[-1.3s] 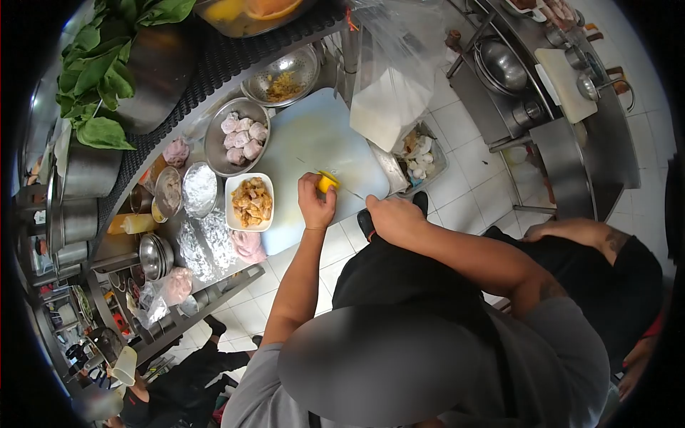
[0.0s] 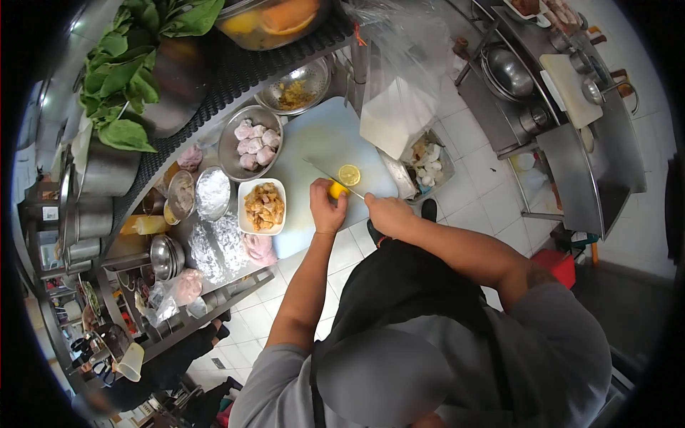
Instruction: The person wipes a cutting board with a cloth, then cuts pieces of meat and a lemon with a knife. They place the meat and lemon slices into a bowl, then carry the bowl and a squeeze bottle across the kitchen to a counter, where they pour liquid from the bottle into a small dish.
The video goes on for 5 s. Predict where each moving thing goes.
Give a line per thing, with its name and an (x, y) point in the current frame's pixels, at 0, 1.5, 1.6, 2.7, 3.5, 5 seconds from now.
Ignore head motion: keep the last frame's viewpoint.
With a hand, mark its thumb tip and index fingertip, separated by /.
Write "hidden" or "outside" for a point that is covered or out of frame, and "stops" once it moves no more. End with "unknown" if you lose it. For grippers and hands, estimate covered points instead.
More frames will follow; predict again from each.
chef's knife with orange handle: (349, 188) (342, 165) stops
lemon half: (337, 189) (297, 193) stops
lemon slice piece: (347, 177) (334, 173) (345, 166) (444, 134) (452, 128) (447, 136)
left hand: (343, 193)/(331, 183) (329, 174)/(330, 168) (346, 173)/(344, 164) (442, 128)/(437, 120) (461, 134)/(451, 121) (456, 135)/(450, 122)
right hand: (378, 209)/(377, 204) (350, 185)/(347, 175) (356, 180)/(354, 170) (465, 132)/(467, 125) (475, 141)/(478, 134) (465, 137)/(459, 132)

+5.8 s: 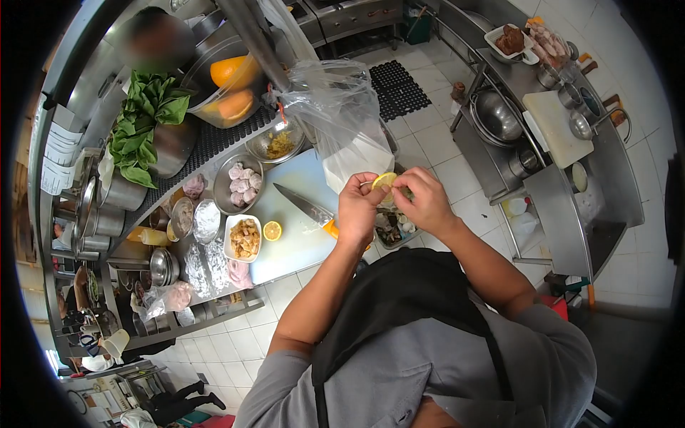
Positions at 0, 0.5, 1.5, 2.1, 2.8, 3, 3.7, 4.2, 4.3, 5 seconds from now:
chef's knife with orange handle: (316, 214) (316, 214) (319, 221) (329, 242) (319, 207) (309, 205) (303, 211) stops
lemon slice piece: (382, 183) (378, 187) (321, 237) (323, 238) (324, 240) (317, 241) (240, 248) (234, 238) (234, 240) (237, 243)
lemon slice piece: hidden hidden hidden (317, 231) (317, 231) (317, 231) (315, 234) (274, 240) (255, 236) (245, 235)
left hand: (385, 185)/(376, 176) (378, 186)/(371, 178) (319, 247)/(315, 237) (319, 244)/(315, 236) (317, 249)/(316, 244) (311, 249)/(308, 243) (244, 254)/(239, 249) (231, 240)/(228, 235) (230, 241)/(228, 236) (226, 270)/(225, 270)
right hand: (396, 191)/(400, 185) (398, 193)/(404, 189) (345, 238)/(351, 228) (364, 255)/(367, 252) (340, 229)/(344, 219) (334, 229)/(334, 216) (321, 236)/(322, 229) (274, 237)/(275, 232) (256, 233)/(257, 230) (256, 211)/(258, 208)

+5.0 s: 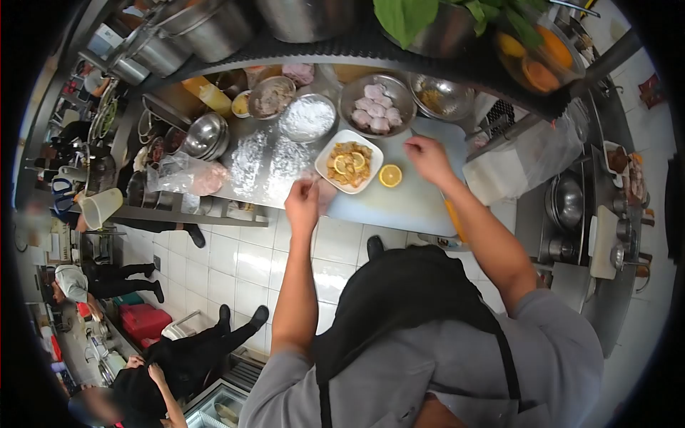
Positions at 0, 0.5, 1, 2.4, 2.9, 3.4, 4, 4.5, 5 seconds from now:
lemon half: (391, 175) (391, 175) (391, 175) (391, 175) (387, 179) (557, 29) hidden hidden hidden
lemon slice piece: (341, 164) (341, 164) (341, 164) (341, 164) (311, 220) (251, 273) (237, 287) (208, 297) (195, 287)
lemon slice piece: (359, 162) (359, 162) (359, 162) (359, 162) (331, 223) (265, 271) (246, 280) (214, 288) (200, 281)
white square bowl of fried meat: (349, 162) (349, 162) (349, 162) (350, 162) (321, 220) (259, 269) (242, 282) (211, 291) (197, 282)
squeeze bottle of yellow sauce: (215, 100) (215, 100) (215, 100) (215, 100) (215, 100) (215, 100) (215, 100) (215, 96) (233, 98)
left hand: (316, 187)/(312, 185) (349, 233)/(345, 232) (440, 198)/(437, 191) (344, 184)/(347, 187) (308, 247)/(313, 243) (258, 293)/(261, 290) (250, 305)/(251, 303) (228, 312)/(227, 308) (211, 302)/(212, 298)
right hand: (406, 150)/(405, 147) (424, 188)/(423, 186) (470, 232)/(474, 223) (476, 235)/(476, 231) (389, 194)/(388, 168) (561, 40)/(573, 12) (251, 172)/(253, 158) (206, 105)/(207, 83) (212, 85)/(221, 68)

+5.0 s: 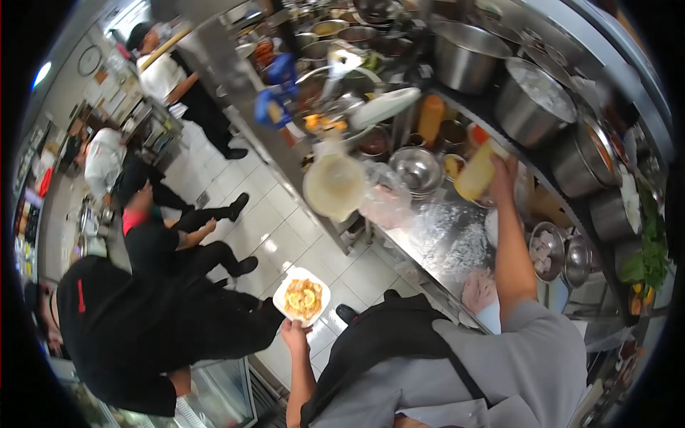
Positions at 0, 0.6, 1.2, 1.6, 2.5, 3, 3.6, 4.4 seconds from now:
lemon slice piece: (295, 299) (285, 305) (241, 352) (221, 325) (176, 210) (159, 188) (166, 183) (158, 152)
lemon slice piece: (308, 299) (296, 303) (248, 346) (227, 318) (180, 202) (162, 181) (169, 178) (161, 147)
white square bowl of fried meat: (302, 296) (291, 302) (245, 348) (224, 322) (179, 206) (161, 185) (168, 181) (160, 150)
squeeze bottle of yellow sauce: (478, 171) (319, 263) (258, 284) (202, 249) (147, 156) (149, 148) (147, 138) (143, 127)
left hand: (298, 321)/(300, 317) (283, 325)/(285, 323) (250, 368)/(251, 365) (226, 339)/(228, 337) (173, 214)/(175, 215) (157, 187)/(159, 188) (161, 182)/(164, 183) (149, 153)/(151, 153)
right hand: (491, 155)/(497, 143) (296, 250)/(285, 219) (223, 265)/(221, 256) (176, 239)/(176, 227) (137, 156)/(132, 146) (141, 147)/(135, 137) (139, 139)/(135, 129) (136, 128)/(134, 118)

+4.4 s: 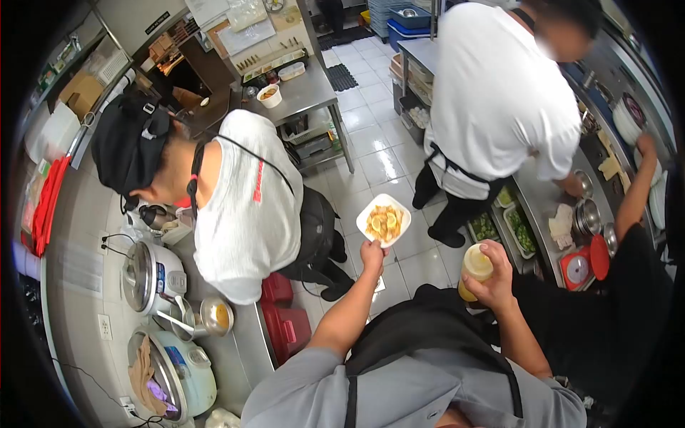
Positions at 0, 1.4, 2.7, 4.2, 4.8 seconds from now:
lemon slice piece: (378, 224) (257, 128) (240, 119) stops
lemon slice piece: (391, 219) (263, 123) (243, 113) stops
white square bowl of fried meat: (383, 220) (260, 127) (241, 118) stops
squeeze bottle of yellow sauce: (475, 272) (387, 89) (321, 62) (237, 87) (223, 145)
small white sauce dish: hidden (175, 120) (158, 153) (220, 150) (220, 150)
left hand: (377, 241)/(378, 240) (265, 127)/(268, 127) (166, 159)/(161, 164) (235, 116)/(220, 118) (232, 142)/(213, 148)
right hand: (465, 274)/(480, 246) (383, 91)/(386, 81) (317, 58)/(317, 48) (236, 91)/(228, 85) (247, 90)/(239, 87)

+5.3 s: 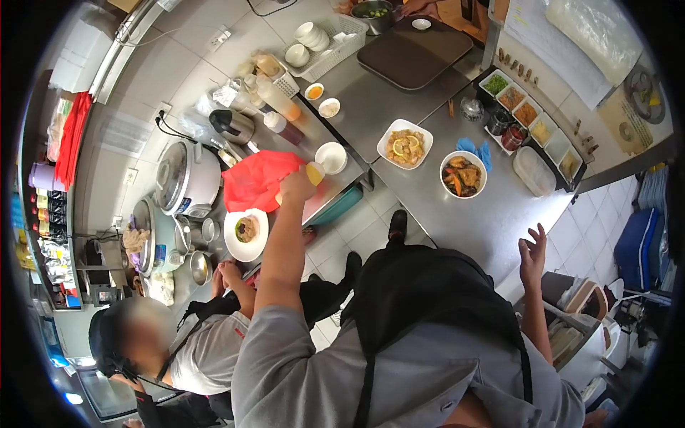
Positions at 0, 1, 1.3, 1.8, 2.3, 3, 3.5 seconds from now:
squeeze bottle of yellow sauce: (301, 182) (291, 159) (290, 159) (293, 157) (294, 156) (293, 156) (292, 164)
left hand: (310, 187)/(302, 168) (305, 155)/(304, 152) (305, 154)/(304, 152) (305, 155)/(303, 150) (308, 154)/(307, 150) (305, 155)/(303, 151) (307, 159)/(305, 155)
right hand: (522, 241)/(539, 223) (526, 251)/(541, 236) (525, 250)/(540, 236) (524, 250)/(538, 236) (524, 250)/(538, 235) (523, 250)/(536, 235) (526, 259)/(540, 244)

